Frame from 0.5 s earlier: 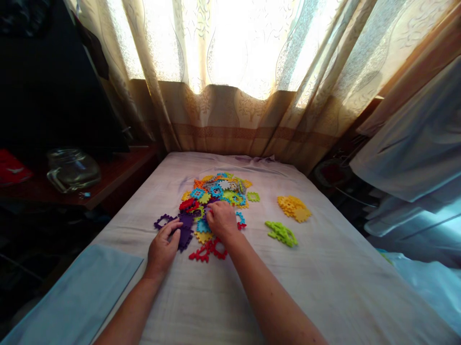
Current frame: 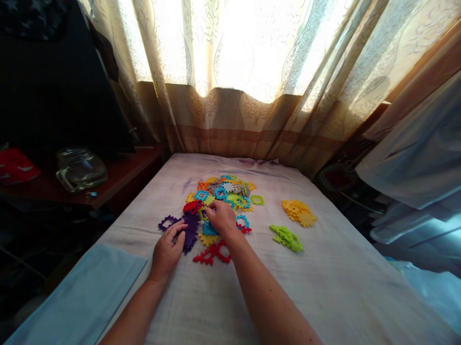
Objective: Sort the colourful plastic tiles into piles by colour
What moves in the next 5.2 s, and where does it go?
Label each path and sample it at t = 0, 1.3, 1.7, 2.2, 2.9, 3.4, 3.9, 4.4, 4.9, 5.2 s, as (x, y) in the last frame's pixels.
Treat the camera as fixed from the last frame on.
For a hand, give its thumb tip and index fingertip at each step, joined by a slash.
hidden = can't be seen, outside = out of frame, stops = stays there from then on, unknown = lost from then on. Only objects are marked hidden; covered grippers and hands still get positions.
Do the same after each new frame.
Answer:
green open-frame tile: (205, 211) (273, 216) (292, 232) hidden hidden hidden hidden hidden hidden hidden
solid green toothed tile: (209, 199) (209, 199) (209, 199) (209, 199) (207, 200) (220, 200) (275, 229) stops
right hand: (208, 209)/(208, 211) (278, 215)/(277, 217) (300, 229)/(298, 229) (267, 221)/(263, 222) (211, 204)/(211, 200) (228, 200)/(225, 201) (281, 227)/(277, 227) (272, 221)/(269, 221) (206, 221)/(207, 218) (237, 207)/(236, 204)

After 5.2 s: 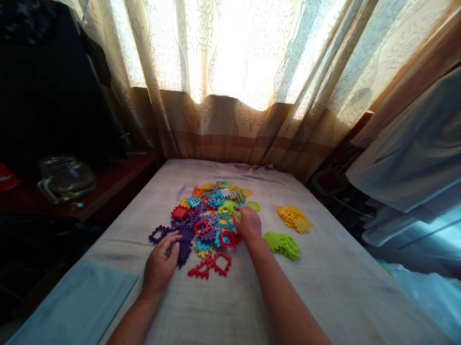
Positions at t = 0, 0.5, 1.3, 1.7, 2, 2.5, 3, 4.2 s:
green toothed tile: hidden (226, 210) (226, 210) (226, 210) (226, 210) (227, 213) (280, 224) hidden
right hand: (233, 214)/(233, 211) (255, 215)/(253, 214) (260, 223)/(258, 220) (226, 225)/(220, 223) (230, 216)/(229, 212) (232, 217)/(229, 214) (287, 225)/(283, 225) (223, 213)/(230, 210)

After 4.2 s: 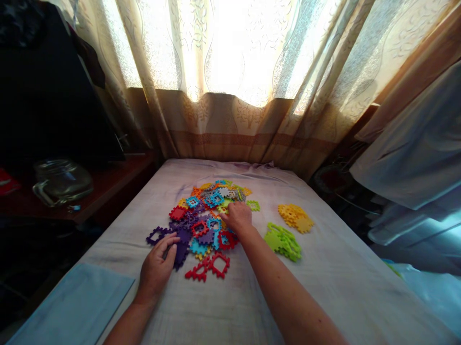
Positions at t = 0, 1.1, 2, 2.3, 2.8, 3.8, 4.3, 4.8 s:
green toothed tile: (224, 209) (287, 236) hidden hidden hidden hidden hidden hidden
small solid green tile: (227, 203) (227, 203) (227, 203) (226, 206) (294, 228) hidden hidden hidden
green plastic tile: hidden hidden hidden hidden hidden (242, 195) (241, 195) (280, 215)
right hand: (221, 213)/(229, 210) (292, 239)/(299, 246) (222, 207)/(230, 203) (223, 210)/(231, 204) (291, 232)/(297, 230) (246, 201)/(245, 197) (241, 193)/(240, 196) (287, 217)/(281, 215)

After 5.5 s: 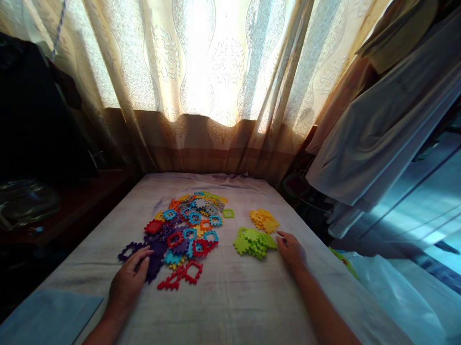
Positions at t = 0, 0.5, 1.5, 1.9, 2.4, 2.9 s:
pile of yellow tiles: (264, 220) (264, 221) (258, 214) (256, 215) (248, 207) (252, 207)
right hand: (279, 236)/(276, 232) (269, 230)/(277, 219) (254, 223)/(258, 208) (256, 227)/(257, 208) (245, 217)/(248, 202) (233, 215)/(232, 216)

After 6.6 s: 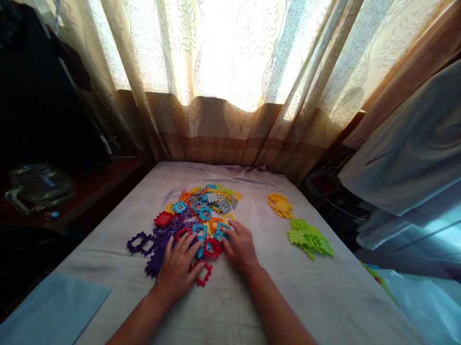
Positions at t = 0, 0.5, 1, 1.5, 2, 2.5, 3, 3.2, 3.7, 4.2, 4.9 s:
yellow open-frame tile: (228, 222) (229, 220) (267, 199) (269, 202) hidden hidden hidden hidden hidden hidden hidden
solid yellow square tile: hidden hidden hidden hidden (210, 227) (210, 227) (212, 227) (212, 227) (243, 204) (275, 201) (266, 200)
right hand: (226, 237)/(223, 232) (232, 225)/(230, 223) (265, 205)/(265, 204) (259, 207)/(256, 206) (225, 223)/(220, 221) (218, 225)/(214, 222) (214, 234)/(215, 225) (216, 229)/(217, 226) (248, 204)/(249, 203) (275, 202)/(277, 197) (204, 195)/(209, 194)

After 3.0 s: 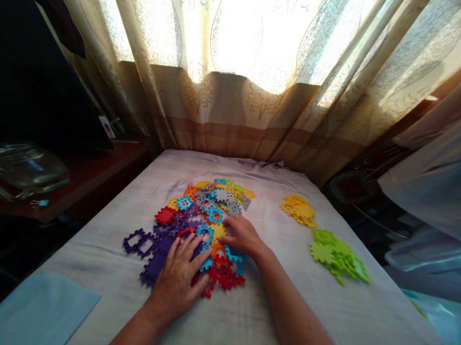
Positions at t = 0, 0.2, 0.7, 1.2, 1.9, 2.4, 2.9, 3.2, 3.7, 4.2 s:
solid yellow square tile: (219, 231) (219, 231) (260, 209) (300, 208) (291, 207) hidden hidden hidden hidden hidden
yellow toothed tile: hidden hidden (200, 184) (200, 184) (200, 184) (200, 184) (209, 188) (215, 200) stops
solid yellow toothed tile: hidden hidden hidden hidden hidden (208, 215) (208, 215) (208, 215) (208, 215) (244, 234)
left hand: (201, 271)/(213, 250) (200, 271)/(212, 250) (200, 269)/(211, 249) (198, 267)/(211, 249) (199, 264)/(206, 242) (201, 263)/(203, 239) (200, 264)/(203, 240) (201, 262)/(203, 240) (210, 289)/(217, 264) (211, 286)/(223, 267)
right hand: (221, 238)/(222, 226) (224, 232)/(225, 228) (264, 207)/(265, 205) (296, 207)/(299, 201) (212, 190)/(217, 190) (201, 189)/(204, 182) (202, 193)/(203, 186) (210, 204)/(211, 202) (260, 231)/(253, 226) (248, 229)/(245, 226)

